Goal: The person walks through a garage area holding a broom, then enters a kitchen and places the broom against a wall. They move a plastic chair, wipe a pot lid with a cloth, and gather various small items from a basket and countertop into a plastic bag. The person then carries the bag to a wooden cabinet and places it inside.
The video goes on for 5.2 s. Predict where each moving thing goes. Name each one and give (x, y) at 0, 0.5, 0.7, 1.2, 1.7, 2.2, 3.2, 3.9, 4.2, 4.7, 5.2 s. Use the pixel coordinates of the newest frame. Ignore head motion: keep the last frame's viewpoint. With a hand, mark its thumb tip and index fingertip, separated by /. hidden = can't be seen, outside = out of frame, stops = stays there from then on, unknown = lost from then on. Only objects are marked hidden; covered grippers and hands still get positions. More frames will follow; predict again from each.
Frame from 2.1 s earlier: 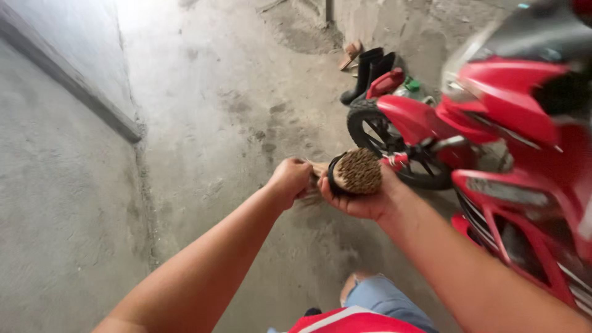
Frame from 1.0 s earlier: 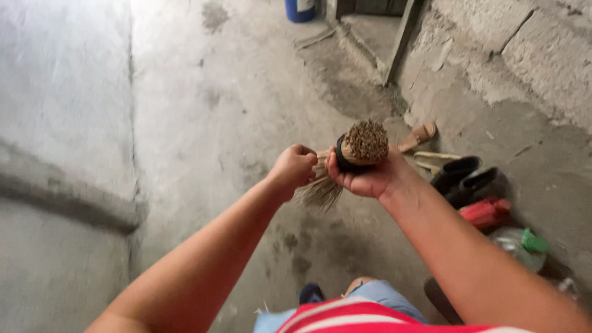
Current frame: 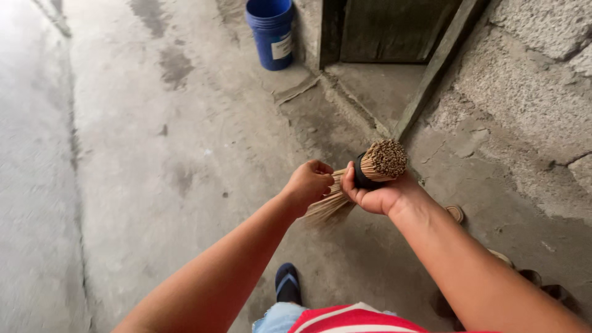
stick broom with black band: (353, 183) (375, 166) (384, 167) (411, 166) (437, 138) (434, 128) stops
left hand: (332, 179)/(332, 173) (346, 124)/(342, 131) (364, 126)/(365, 129) (400, 121)/(399, 125) (404, 109)/(402, 115) (410, 95)/(406, 102) (417, 25)/(417, 41) (400, 15)/(415, 47) (392, 4)/(410, 41) (361, 6)/(368, 23) (361, 8)/(365, 19)
right hand: (376, 158)/(358, 157) (393, 128)/(376, 127) (405, 128)/(386, 126) (445, 123)/(418, 134) (478, 82)/(456, 95) (434, 98)/(432, 101) outside/(424, 13) outside/(407, 27) (387, 21)/(396, 29) (364, 48)/(365, 58) (365, 31)/(365, 37)

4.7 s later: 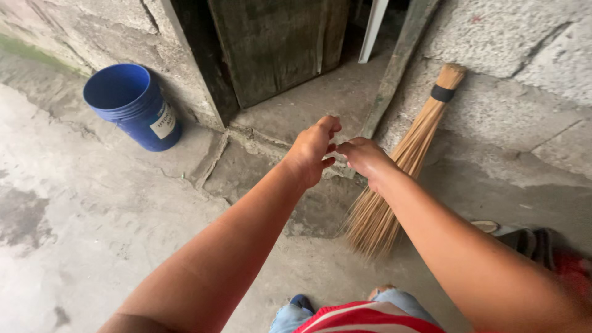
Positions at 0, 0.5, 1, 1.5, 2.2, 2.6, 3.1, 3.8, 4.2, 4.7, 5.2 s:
dark wooden door: (278, 46) (278, 46) (278, 46) (278, 46) outside outside outside outside outside stops
white plastic chair: (375, 28) (375, 28) (375, 28) (375, 28) (375, 28) (375, 28) (375, 28) outside outside outside outside
left hand: (334, 119)/(342, 128) (312, 105)/(319, 113) (310, 41)/(311, 48) (305, 17)/(302, 26) outside outside outside outside outside outside outside
right hand: (340, 149)/(340, 154) (320, 122)/(320, 125) (318, 39)/(316, 45) outside/(317, 4) outside outside outside outside outside outside outside

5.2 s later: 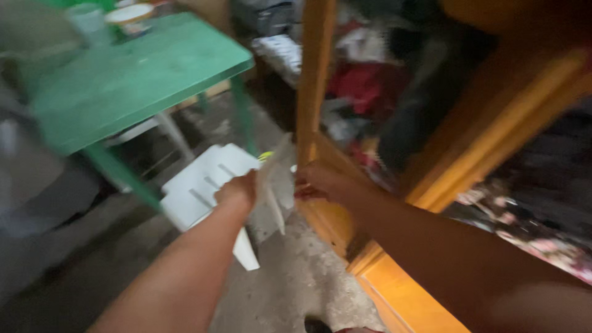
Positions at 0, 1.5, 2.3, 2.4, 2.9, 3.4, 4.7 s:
white plastic chair: (227, 190) (215, 201) (215, 201) (215, 201) hidden hidden hidden
left hand: (249, 182)/(252, 173) (144, 234)/(131, 228) (13, 207)/outside outside outside outside outside
right hand: (294, 173)/(292, 180) (146, 225)/(146, 223) (61, 203)/(54, 203) (36, 214)/(23, 211) outside outside outside

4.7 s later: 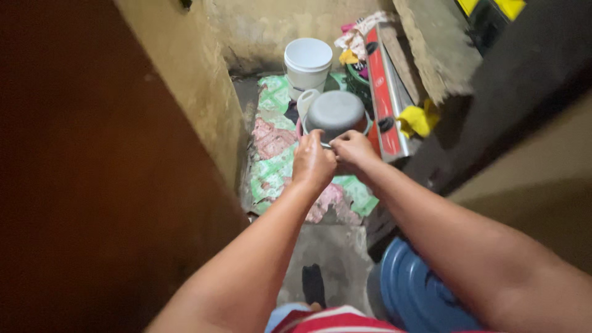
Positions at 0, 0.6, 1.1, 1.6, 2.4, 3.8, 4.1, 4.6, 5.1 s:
yellow cloth: (418, 119) (418, 119) (417, 125) outside outside outside outside outside outside
left hand: (325, 147)/(318, 130) (348, 88)/(348, 78) (356, 72)/(357, 67) (364, 15)/(372, 1) outside outside outside outside outside
right hand: (332, 144)/(331, 148) (378, 102)/(396, 95) (384, 118)/(399, 119) outside/(379, 0) outside outside outside outside outside

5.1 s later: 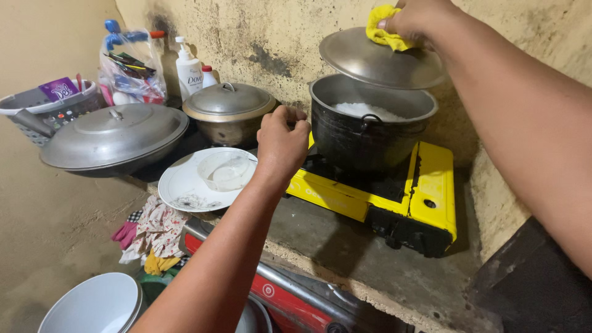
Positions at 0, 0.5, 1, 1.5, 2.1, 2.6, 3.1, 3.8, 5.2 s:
yellow cloth: (387, 28) (390, 32) (365, 61) (369, 57) (208, 142) (229, 297) (371, 296) (351, 312) (351, 312)
metal lid of the black pot: (381, 59) (380, 60) (366, 90) (371, 93) (361, 103) hidden hidden hidden hidden
left hand: (304, 121)/(301, 119) (309, 114)/(306, 111) (308, 125)/(305, 122) (311, 128)/(309, 125) (245, 169)/(239, 161) (222, 307)/(216, 299) (278, 311)/(273, 303) (265, 262)/(264, 251) (282, 260)/(273, 226)
right hand: (379, 29)/(391, 19) (383, 28)/(394, 23) (359, 63)/(373, 43) (361, 56)/(373, 41) (216, 139)/(227, 124) (231, 282)/(232, 285) (395, 302)/(391, 301) (295, 273)/(296, 266) (337, 234)/(346, 232)

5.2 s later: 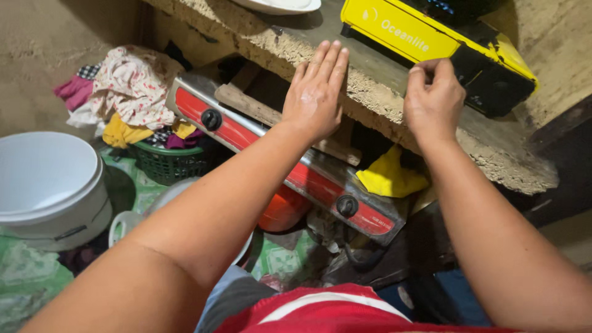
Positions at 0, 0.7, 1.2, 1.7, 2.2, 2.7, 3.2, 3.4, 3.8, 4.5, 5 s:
left hand: (333, 102)/(343, 48) (331, 108)/(343, 48) (326, 114)/(338, 56) (200, 128)/(191, 91) (86, 44)/(72, 37) outside outside outside outside outside outside
right hand: (418, 68)/(423, 73) (418, 70)/(420, 73) (342, 49)/(350, 42) (199, 43)/(205, 36) outside outside outside outside outside outside outside

